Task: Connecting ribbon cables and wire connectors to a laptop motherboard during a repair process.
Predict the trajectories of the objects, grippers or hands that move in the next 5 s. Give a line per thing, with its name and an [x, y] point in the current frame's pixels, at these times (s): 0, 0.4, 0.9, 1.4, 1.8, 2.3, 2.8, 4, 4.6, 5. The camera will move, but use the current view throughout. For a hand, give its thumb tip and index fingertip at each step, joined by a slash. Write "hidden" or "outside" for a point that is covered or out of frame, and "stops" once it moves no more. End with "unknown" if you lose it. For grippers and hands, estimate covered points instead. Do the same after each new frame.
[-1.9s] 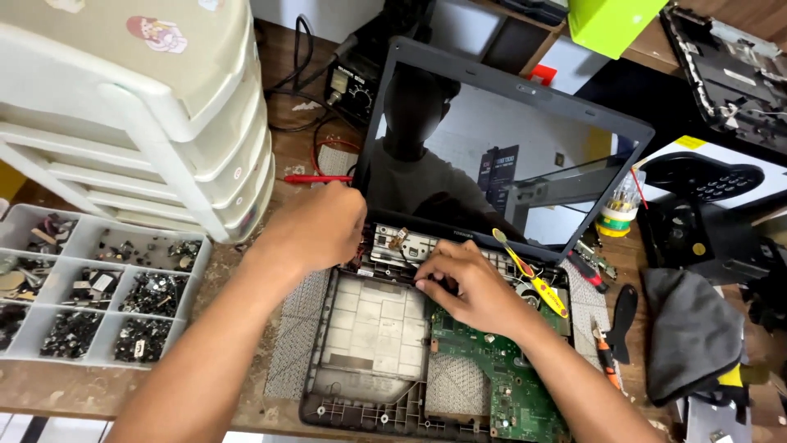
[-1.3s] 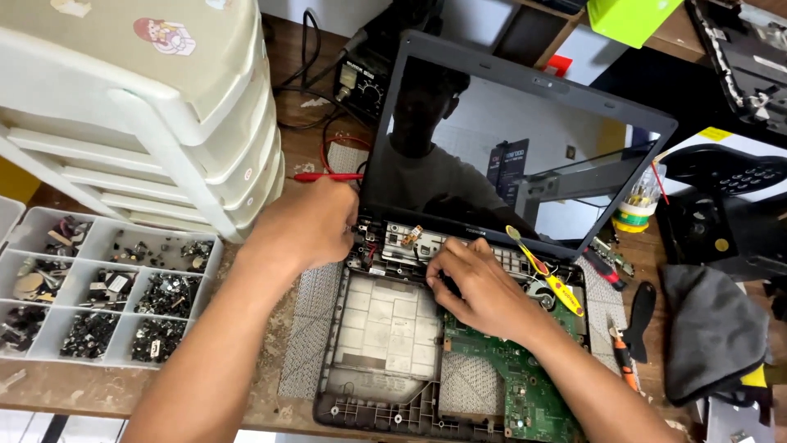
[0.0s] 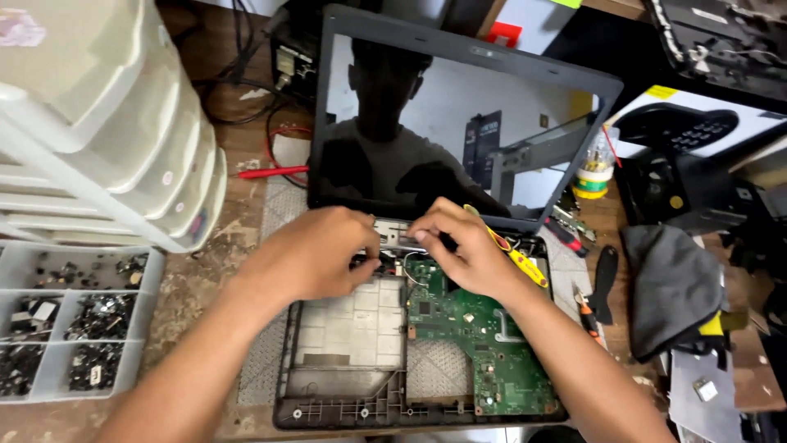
red and black cable with white connector: [369, 258] [381, 266] [394, 268] stops
left hand: [367, 267]/[363, 273] [385, 275]/[386, 276] [385, 267]/[380, 277] [385, 264]/[384, 279] [382, 267]/[382, 277] [388, 278]/[384, 275] [381, 275]/[380, 277] [384, 266]/[392, 265] [384, 267]/[384, 272] [387, 274]/[389, 274]
right hand: [416, 233]/[407, 235] [424, 226]/[416, 227] [407, 276]/[410, 275] [407, 276]/[408, 277] [405, 278]/[408, 277] [406, 281]/[412, 276] [406, 281]/[407, 271] [407, 283]/[407, 271] [407, 280]/[406, 270] [407, 276]/[405, 268]

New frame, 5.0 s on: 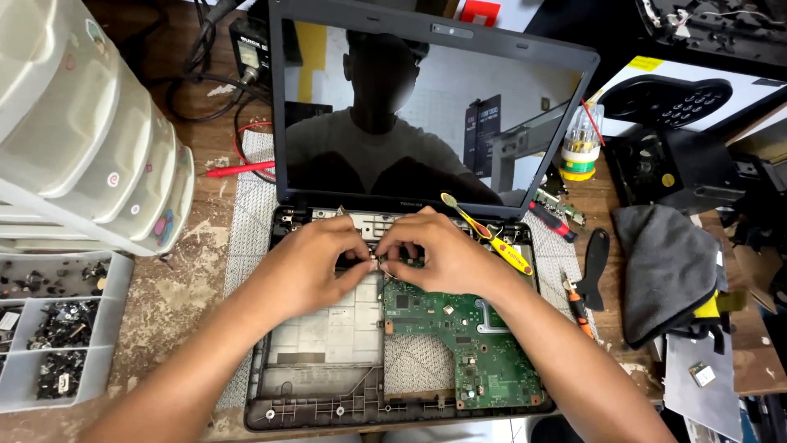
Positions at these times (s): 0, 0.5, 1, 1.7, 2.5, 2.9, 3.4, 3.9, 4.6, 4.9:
red and black cable with white connector: [365, 260] [368, 260] [369, 259] [369, 259] [356, 260] [338, 261] [330, 261] [324, 259] stops
left hand: [362, 267]/[365, 267] [360, 256]/[365, 258] [360, 260]/[362, 264] [364, 259]/[359, 266] [352, 244]/[357, 249] [306, 260]/[308, 262] [304, 261]/[306, 261] [286, 253]/[292, 255] [279, 238]/[288, 236] [277, 252]/[283, 251]
right hand: [383, 268]/[380, 261] [384, 263]/[384, 260] [386, 263]/[387, 261] [386, 264]/[388, 263] [374, 269]/[366, 257] [375, 265]/[367, 259] [372, 264]/[357, 265] [377, 267]/[359, 266] [376, 259]/[360, 261] [373, 253]/[358, 259]

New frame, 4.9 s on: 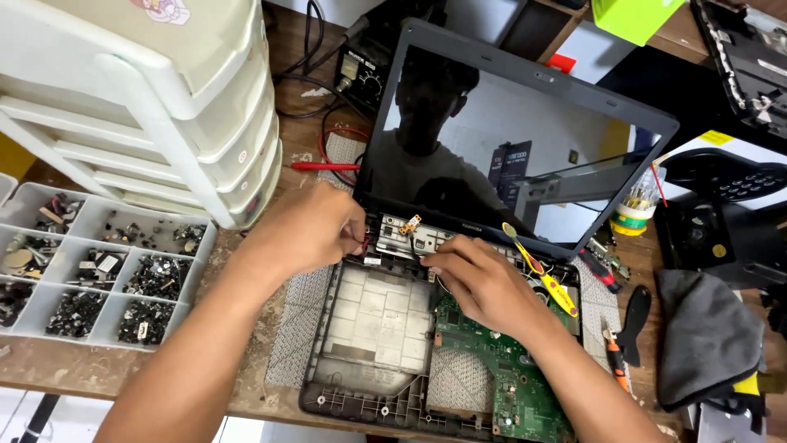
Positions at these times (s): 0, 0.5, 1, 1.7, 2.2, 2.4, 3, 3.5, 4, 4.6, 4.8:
yellow toothbrush: [542, 273] [542, 273] [542, 273] [542, 273] [542, 273] [542, 273] [542, 273] [538, 269] [479, 259] [414, 254] [406, 253]
red and black cable with white connector: [386, 261] [385, 263] [385, 263] [385, 263] [386, 265] [390, 263] [419, 266] [423, 262] [409, 249] [346, 238] [340, 239]
left hand: [348, 249]/[353, 249] [354, 250]/[354, 254] [359, 247]/[360, 249] [356, 248]/[362, 249] [358, 245]/[363, 251] [362, 246]/[365, 248] [438, 291]/[443, 262] [434, 274]/[443, 269] [427, 259]/[425, 257] [354, 253]/[328, 269] [352, 250]/[323, 269]
right hand: [438, 267]/[423, 269] [435, 269]/[421, 270] [434, 272]/[424, 272] [433, 271]/[422, 271] [433, 271]/[422, 269] [432, 274]/[426, 260] [439, 278]/[433, 269] [504, 248]/[515, 244] [464, 249]/[461, 250] [399, 257]/[387, 262] [400, 254]/[390, 262]

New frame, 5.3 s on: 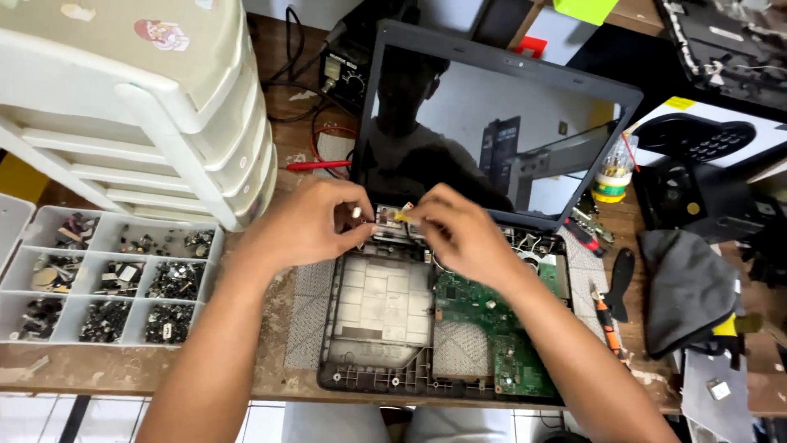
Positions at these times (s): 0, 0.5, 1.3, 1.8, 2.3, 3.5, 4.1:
yellow toothbrush: [433, 226] [487, 218] [475, 240] [488, 216] [483, 229] [476, 236] [481, 232]
red and black cable with white connector: [353, 219] [400, 226] [407, 234] [409, 234] [413, 246] [411, 232] [410, 234]
left hand: [372, 229]/[372, 224] [414, 233]/[419, 221] [415, 240]/[422, 235] [413, 240]/[421, 235] [424, 258]/[427, 237] [420, 236]/[427, 238] [422, 234]/[432, 236]
right hand: [421, 226]/[409, 225] [459, 210]/[456, 209] [440, 236]/[449, 239] [462, 209]/[468, 220] [452, 216]/[459, 231] [446, 230]/[458, 242] [453, 223]/[464, 239]

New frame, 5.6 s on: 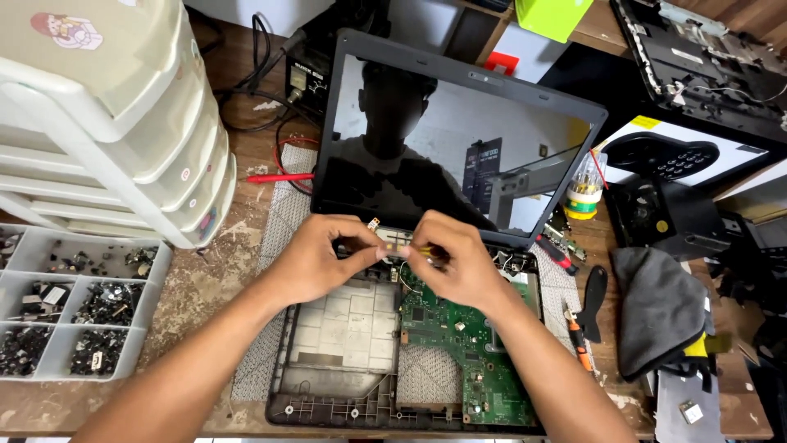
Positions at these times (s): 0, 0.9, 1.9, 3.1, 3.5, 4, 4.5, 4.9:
yellow toothbrush: [433, 253] [442, 239] [435, 245] [433, 258] [438, 250] [434, 258] stops
left hand: [385, 252]/[389, 252] [385, 264]/[385, 252] [388, 267]/[385, 257] [380, 262]/[381, 258] stops
right hand: [404, 248]/[417, 259] [418, 229]/[428, 240] [414, 234]/[406, 235] [402, 253]/[415, 259] [412, 238]/[430, 252] [405, 251]/[425, 261] [405, 247]/[424, 257] [400, 249]/[421, 263]

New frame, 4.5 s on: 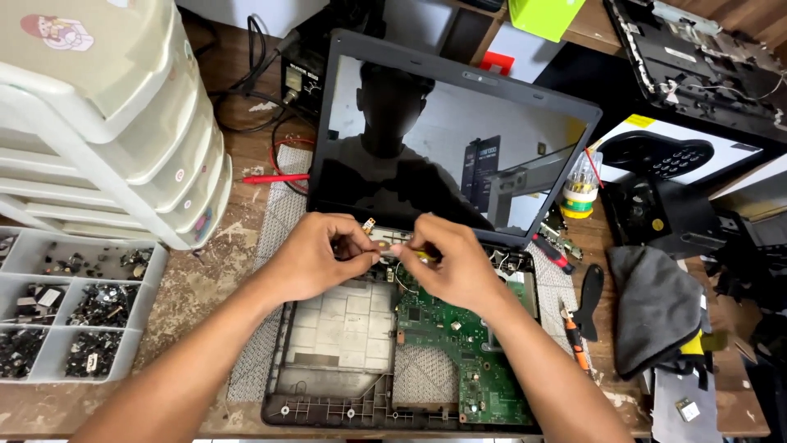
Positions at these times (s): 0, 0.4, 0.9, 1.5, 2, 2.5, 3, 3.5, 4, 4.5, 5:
yellow toothbrush: [428, 256] [425, 260] [424, 268] [435, 247] [439, 245] [433, 249] [431, 241] [424, 252] [437, 237] [429, 246] [430, 245]
red and black cable with white connector: [369, 250] [364, 256] [359, 265] [360, 256] [363, 244] [364, 239] [364, 237] [363, 242] [368, 242] [361, 240] [367, 249]
left hand: [372, 262]/[375, 257] [373, 266]/[377, 258] [367, 276]/[374, 273] [363, 270]/[373, 262] [367, 251]/[374, 242] [369, 242]/[378, 233] [362, 243]/[377, 228] [365, 246]/[381, 237] [364, 246]/[381, 239] [364, 245]/[375, 239] [372, 253]/[377, 245]
right hand: [400, 247]/[419, 256] [395, 249]/[416, 263] [393, 268]/[418, 276] [409, 235]/[429, 252] [411, 229]/[429, 246] [407, 238]/[423, 250] [406, 230]/[424, 248] [395, 247]/[415, 258] [410, 228]/[428, 242] [405, 236]/[398, 235] [404, 236]/[398, 235]

